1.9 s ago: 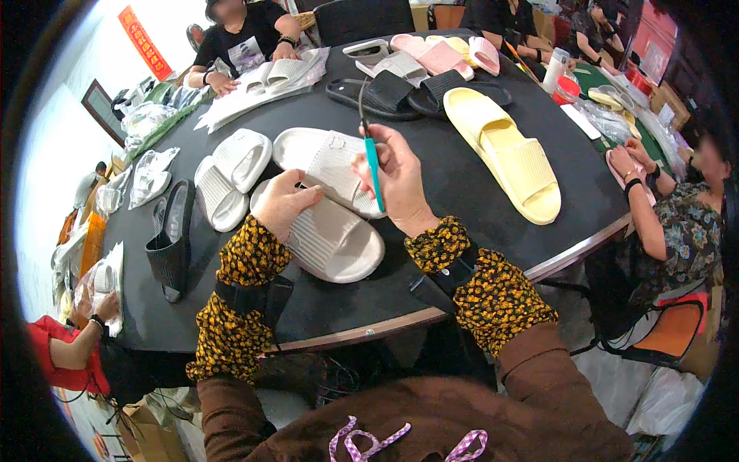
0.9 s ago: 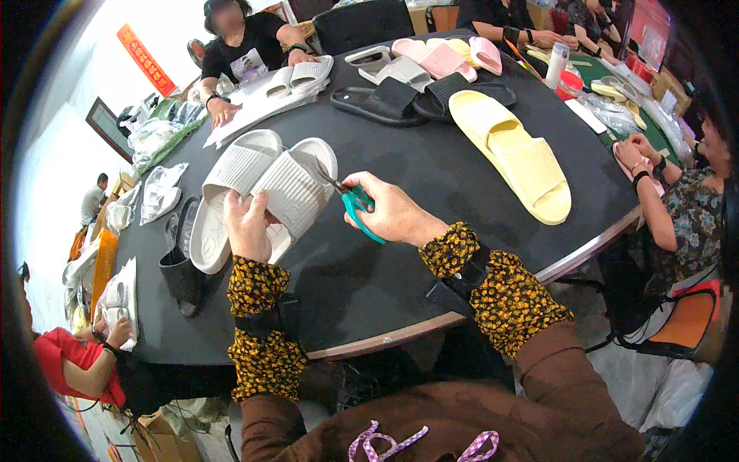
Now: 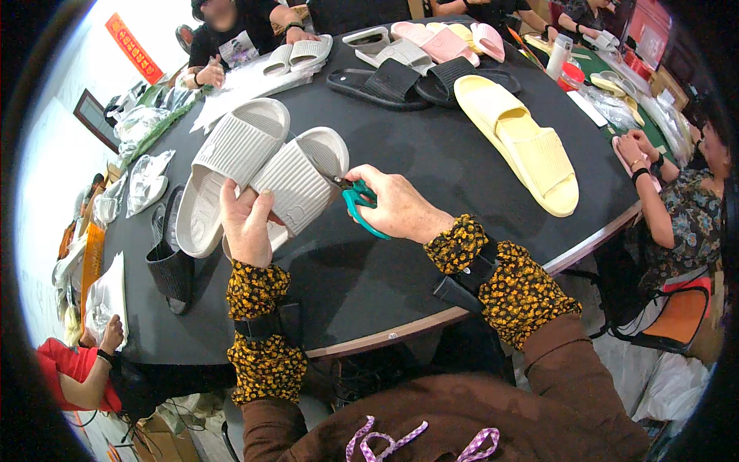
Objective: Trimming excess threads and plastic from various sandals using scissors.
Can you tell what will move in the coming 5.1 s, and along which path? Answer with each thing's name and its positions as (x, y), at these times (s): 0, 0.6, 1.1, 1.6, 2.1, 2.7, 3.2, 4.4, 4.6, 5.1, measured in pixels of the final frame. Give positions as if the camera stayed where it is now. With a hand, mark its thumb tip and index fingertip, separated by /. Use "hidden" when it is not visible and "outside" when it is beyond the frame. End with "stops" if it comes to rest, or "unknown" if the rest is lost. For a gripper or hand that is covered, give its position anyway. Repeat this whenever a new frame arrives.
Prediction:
teal-handled scissors: (351, 191) (351, 180) (351, 178) (354, 173) (358, 166) (364, 152) (380, 138) (526, 148) (526, 152) (492, 149)
light grey ribbed sandal: (230, 173) (245, 157) (268, 151) (277, 149) (280, 148) (278, 153) (278, 161) (464, 98) (486, 87) (498, 89)
light grey ribbed sandal: (291, 187) (294, 198) (311, 210) (314, 211) (314, 214) (315, 212) (320, 225) (451, 157) (465, 131) (474, 134)
left hand: (264, 191)/(241, 170) (272, 194)/(252, 169) (283, 190)/(279, 175) (287, 193)/(287, 180) (289, 194)/(290, 181) (288, 197)/(278, 177) (282, 212)/(272, 182) (470, 127)/(468, 115) (493, 118)/(490, 86) (286, 146)/(283, 136)
right hand: (354, 202)/(352, 180) (354, 193)/(355, 167) (355, 193)/(357, 164) (354, 186)/(358, 158) (356, 181)/(361, 151) (355, 169)/(364, 142) (375, 152)/(384, 129) (518, 153)/(522, 133) (513, 159)/(520, 137) (479, 166)/(484, 131)

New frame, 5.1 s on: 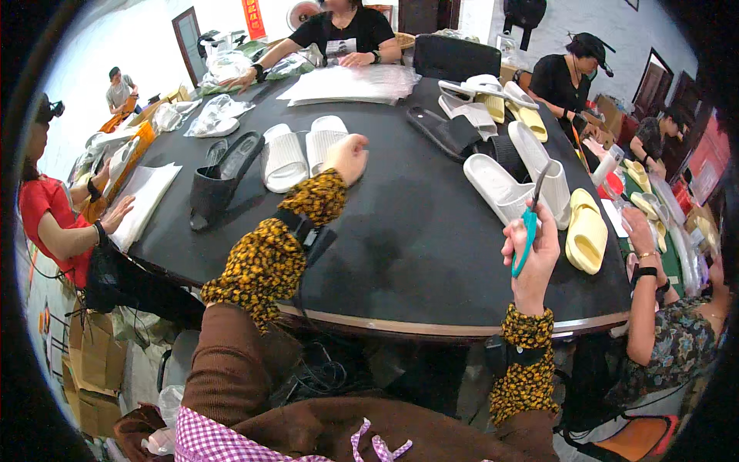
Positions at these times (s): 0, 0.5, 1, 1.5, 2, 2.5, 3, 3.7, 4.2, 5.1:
teal-handled scissors: (530, 216) (424, 187) (407, 185) (401, 207) (403, 208) (402, 208) (430, 185) (404, 277) (362, 335) (366, 314)
light grey ribbed sandal: (283, 157) (290, 156) (288, 158) (289, 156) (283, 148) (286, 138) (317, 140) (358, 184) (342, 198) (329, 197)
light grey ribbed sandal: (327, 141) (327, 141) (327, 141) (339, 153) (357, 166) (359, 164) (395, 134) (402, 222) (390, 238) (390, 238)
thin clear plastic string: hidden hidden hidden hidden (325, 190) (318, 171) (375, 126) (349, 264) (330, 270) (270, 251)
left hand: (364, 150)/(365, 141) (300, 182)/(302, 170) (308, 192)/(303, 187) (308, 184)/(303, 183) (327, 192)/(333, 178) (311, 169)/(312, 154) (356, 107)/(368, 114) (323, 244)/(332, 244) (306, 258)/(315, 261) (280, 258)/(290, 262)
right hand: (515, 225)/(529, 201) (413, 206)/(417, 172) (397, 200)/(399, 179) (393, 219)/(396, 198) (395, 220)/(398, 200) (393, 218)/(397, 201) (415, 192)/(422, 178) (396, 296)/(389, 267) (356, 349)/(346, 331) (359, 334)/(355, 308)

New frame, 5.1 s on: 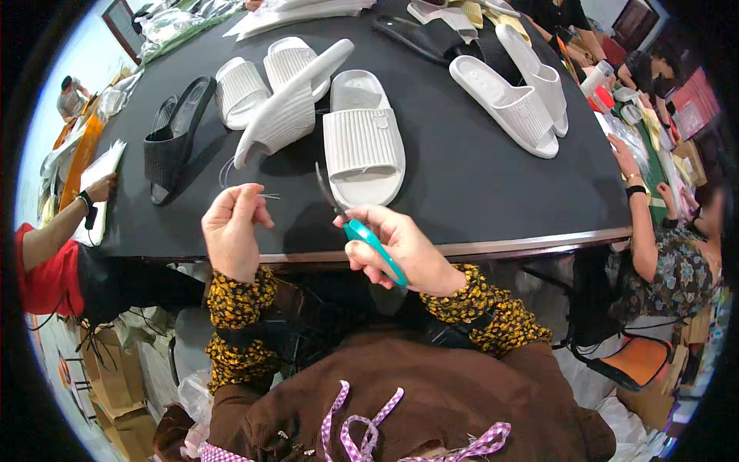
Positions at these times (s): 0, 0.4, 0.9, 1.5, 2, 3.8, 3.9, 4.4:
teal-handled scissors: (353, 226) (394, 180) (398, 170) (399, 173) (400, 175) (400, 180) (403, 176) hidden
light grey ribbed sandal: (290, 106) (291, 102) (297, 96) (296, 83) (286, 98) (273, 65) (276, 57) (311, 60)
thin clear plastic string: (237, 182) (186, 175) (203, 124) (228, 73) (194, 114) hidden hidden hidden
left hand: (249, 187)/(260, 189) (179, 195)/(189, 189) (231, 129)/(234, 130) (206, 63)/(216, 62) (161, 91)/(170, 90) (266, 96)/(254, 101) (270, 91)/(264, 91) (277, 44)/(283, 49)
right hand: (349, 250)/(339, 223) (386, 199)/(378, 176) (391, 186)/(386, 167) unknown

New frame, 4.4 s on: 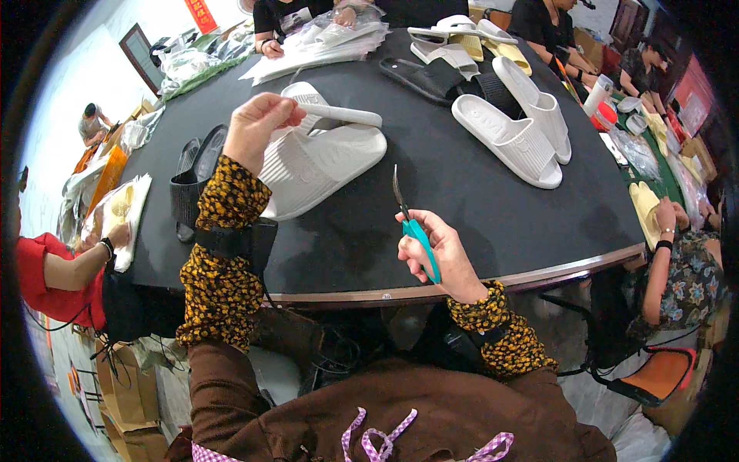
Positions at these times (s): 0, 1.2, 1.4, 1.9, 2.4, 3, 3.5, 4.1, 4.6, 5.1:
teal-handled scissors: hidden (410, 224) (410, 224) (411, 227) (410, 227) (420, 225) (406, 227) (409, 229) (394, 222) (398, 223)
light grey ribbed sandal: (321, 117) (309, 122) (305, 122) (316, 114) (303, 124) (303, 124) (303, 124) (303, 124) (303, 124) (307, 113)
light grey ribbed sandal: (320, 170) (320, 170) (320, 170) (320, 170) (320, 170) (320, 170) (320, 170) (320, 170) (320, 170) (344, 157)
thin clear plastic string: hidden hidden hidden (264, 109) (221, 147) (171, 279) hidden hidden hidden hidden
left hand: (288, 104)/(294, 108) (242, 117)/(250, 121) (244, 131)/(249, 130) (260, 113)/(263, 119) (215, 75)/(225, 75) (151, 274)/(157, 273) (214, 332)/(214, 330) (217, 216)/(216, 188) (281, 184)/(300, 157) (289, 164)/(294, 141)

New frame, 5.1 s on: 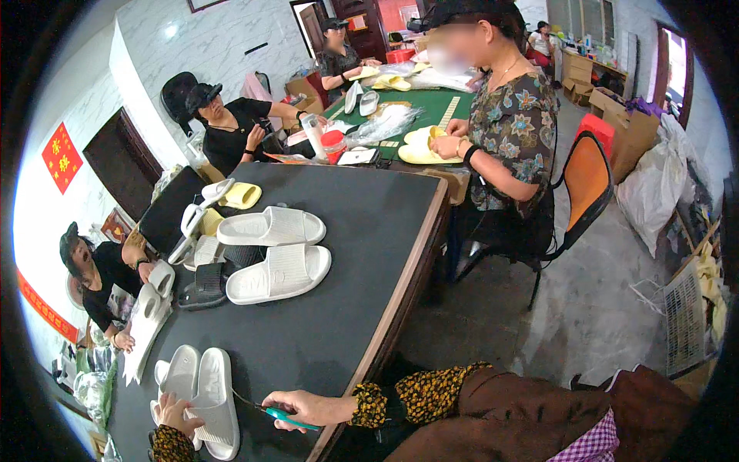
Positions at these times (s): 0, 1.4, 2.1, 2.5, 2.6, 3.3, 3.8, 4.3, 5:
teal-handled scissors: (275, 412) (279, 351) (285, 302) (224, 317) (215, 326) (243, 342) (251, 347) (258, 343) (258, 353)
light grey ribbed sandal: (179, 383) (241, 443) (248, 440) (232, 381) stops
light grey ribbed sandal: (215, 402) (238, 392) (236, 383) (188, 346) (178, 349) (184, 366) stops
left hand: (203, 427)/(190, 410) (222, 407)/(224, 416) (221, 410)/(228, 403) (206, 380)/(192, 359) (207, 375)/(191, 355) (204, 381)/(192, 372) (205, 382)/(192, 373) stops
right hand: (276, 422)/(264, 409) (286, 361)/(272, 351) (291, 324)/(272, 306) (226, 334)/(211, 314) (220, 339)/(204, 316) (245, 355)/(238, 337) (253, 356)/(247, 340) (263, 356)/(255, 337) (265, 360)/(256, 345)

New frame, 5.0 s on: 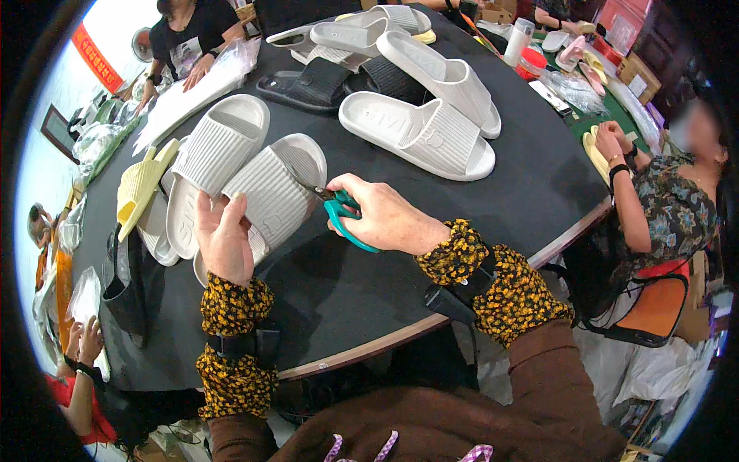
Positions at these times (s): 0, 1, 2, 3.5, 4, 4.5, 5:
teal-handled scissors: (334, 202) (330, 179) (338, 168) (360, 134) (363, 133) (359, 138) (350, 161)
light grey ribbed sandal: (267, 202) (286, 210) (293, 213) (269, 290) (229, 277) (237, 268) (214, 272)
light grey ribbed sandal: (214, 165) (238, 149) (245, 141) (283, 182) (298, 192) (303, 208) (299, 228)
left hand: (239, 194)/(221, 168) (255, 208)/(239, 171) (254, 213)/(240, 176) (240, 268)/(242, 229) (210, 305)/(217, 275) (205, 301)/(200, 279) (183, 289)/(167, 264)
right hand: (337, 217)/(337, 190) (334, 198)/(336, 164) (336, 185)/(341, 149) (345, 154)/(359, 119) (351, 155)/(356, 120) (352, 162)/(351, 126) (348, 186)/(340, 148)

